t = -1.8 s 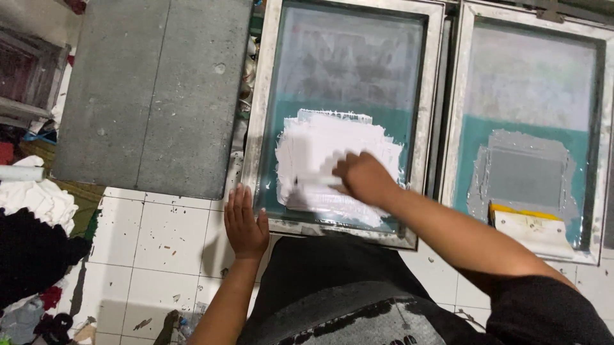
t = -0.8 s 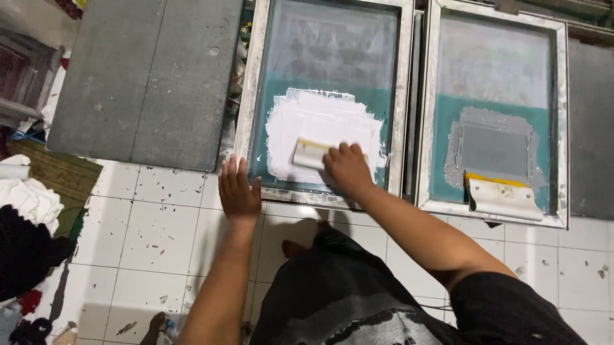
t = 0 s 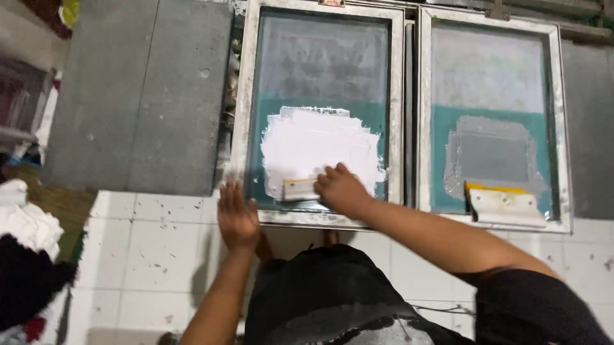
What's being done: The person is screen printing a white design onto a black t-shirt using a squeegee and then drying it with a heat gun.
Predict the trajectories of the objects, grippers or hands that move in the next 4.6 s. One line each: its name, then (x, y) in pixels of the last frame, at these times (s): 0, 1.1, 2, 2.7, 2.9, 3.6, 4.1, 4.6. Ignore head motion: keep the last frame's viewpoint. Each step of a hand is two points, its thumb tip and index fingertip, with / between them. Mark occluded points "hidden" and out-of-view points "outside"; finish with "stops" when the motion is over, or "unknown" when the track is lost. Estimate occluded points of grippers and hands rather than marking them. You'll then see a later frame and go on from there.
squeegee with metal handle and yellow blade: (318, 188) (328, 151) (329, 189) (329, 187) (328, 184) (331, 181) stops
left hand: (253, 200)/(240, 182) (258, 212)/(239, 181) (253, 208)/(227, 193) (256, 212)/(231, 195) (251, 209)/(230, 192) (251, 144)/(238, 128) (282, 100)/(278, 71) (283, 97)/(276, 70)
right hand: (320, 197)/(322, 191) (329, 153)/(328, 150) (332, 186)/(338, 188) (330, 190)/(335, 185) (331, 187)/(335, 184) (332, 189)/(335, 184) (330, 185)/(334, 180) (330, 187)/(334, 179)

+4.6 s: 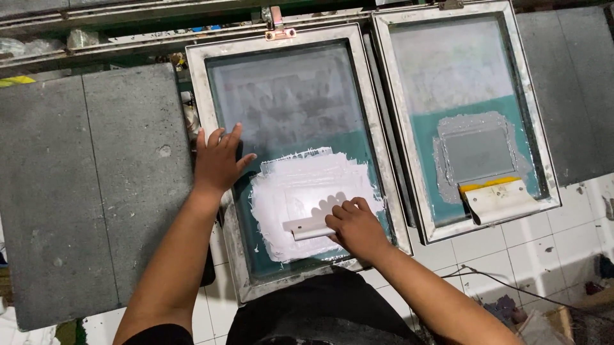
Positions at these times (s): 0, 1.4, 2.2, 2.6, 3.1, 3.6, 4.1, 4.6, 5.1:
left hand: (255, 153)/(239, 126) (258, 249)/(231, 224) (265, 274)/(240, 247) (261, 271)/(237, 244) (263, 273)/(240, 246) (260, 274)/(238, 246) (260, 272)/(239, 244) (261, 272)/(241, 244) (252, 255)/(236, 229)

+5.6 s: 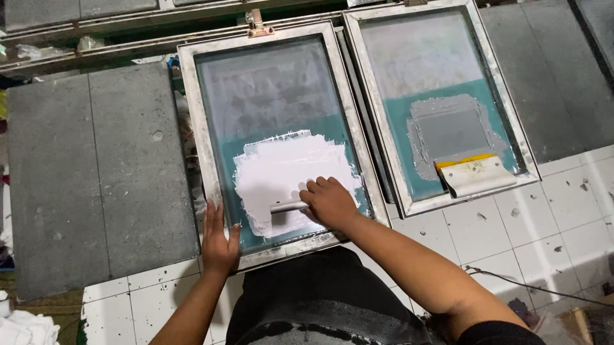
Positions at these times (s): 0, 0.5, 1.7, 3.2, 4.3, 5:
squeegee with metal handle and yellow blade: (304, 203) (298, 172) (302, 190) (303, 208) (292, 164) (287, 160)
right hand: (305, 210)/(306, 199) (296, 180)/(302, 170) (309, 191)/(305, 188) (305, 218)/(306, 211) (297, 165)/(297, 161) (297, 164)/(296, 162)

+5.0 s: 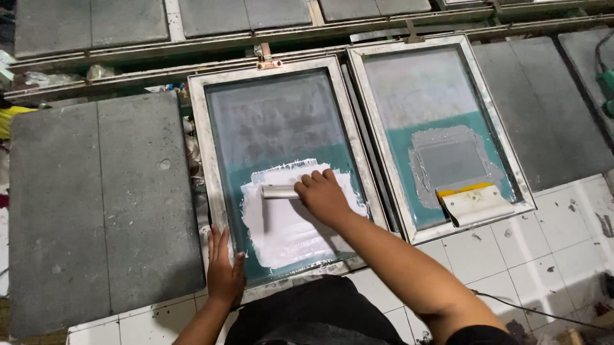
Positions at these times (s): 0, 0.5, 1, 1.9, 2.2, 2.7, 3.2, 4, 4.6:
squeegee with metal handle and yellow blade: (296, 190) (304, 222) (301, 228) (301, 239) (308, 212) (316, 236) (304, 190) (300, 191) (290, 190)
right hand: (305, 193)/(304, 191) (307, 229)/(311, 219) (300, 239)/(305, 232) (306, 249)/(307, 244) (315, 213)/(316, 210) (335, 244)/(325, 242) (311, 195)/(308, 190) (302, 198)/(302, 196) (296, 192)/(298, 190)

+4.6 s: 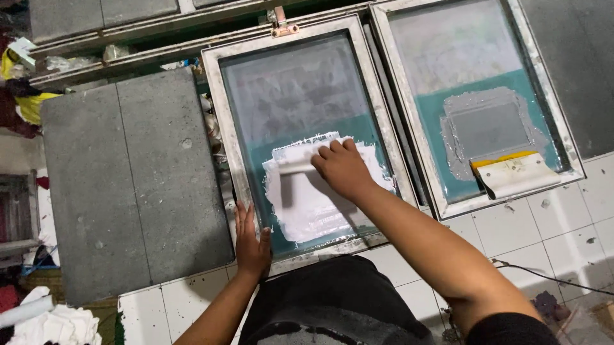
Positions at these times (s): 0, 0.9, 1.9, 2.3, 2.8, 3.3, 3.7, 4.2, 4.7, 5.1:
squeegee with metal handle and yellow blade: (313, 164) (340, 167) (328, 200) (329, 182) (331, 209) (322, 171) (332, 215) (338, 183) (334, 186) (326, 204)
right hand: (319, 165)/(321, 163) (344, 175)/(343, 169) (327, 215)/(330, 208) (337, 185)/(337, 181) (348, 219)/(339, 215) (325, 178)/(325, 174) (343, 218)/(340, 216) (341, 194)/(341, 188) (343, 190)/(342, 186) (327, 218)/(328, 211)

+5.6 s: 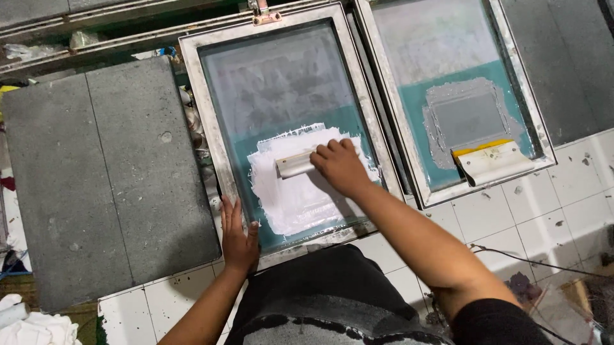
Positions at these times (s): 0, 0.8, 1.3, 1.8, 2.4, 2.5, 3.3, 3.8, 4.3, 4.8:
squeegee with metal handle and yellow blade: (311, 160) (310, 157) (335, 208) (334, 189) (307, 167) (311, 182) (319, 198) (316, 196) (298, 143) (294, 140)
left hand: (256, 221)/(239, 199) (257, 220)/(239, 198) (257, 221)/(240, 198) (256, 221)/(240, 198) (256, 221)/(240, 198) (256, 221)/(239, 199) (300, 222)/(283, 196) (304, 209)/(295, 201) (292, 159)/(281, 146) (286, 152)/(275, 144)
right hand: (316, 163)/(316, 160) (318, 159)/(321, 158) (343, 209)/(339, 204) (339, 203)/(335, 195) (311, 178)/(307, 170) (313, 196)/(309, 187) (320, 205)/(322, 195) (328, 196)/(330, 188) (316, 148)/(312, 138) (307, 146)/(308, 136)

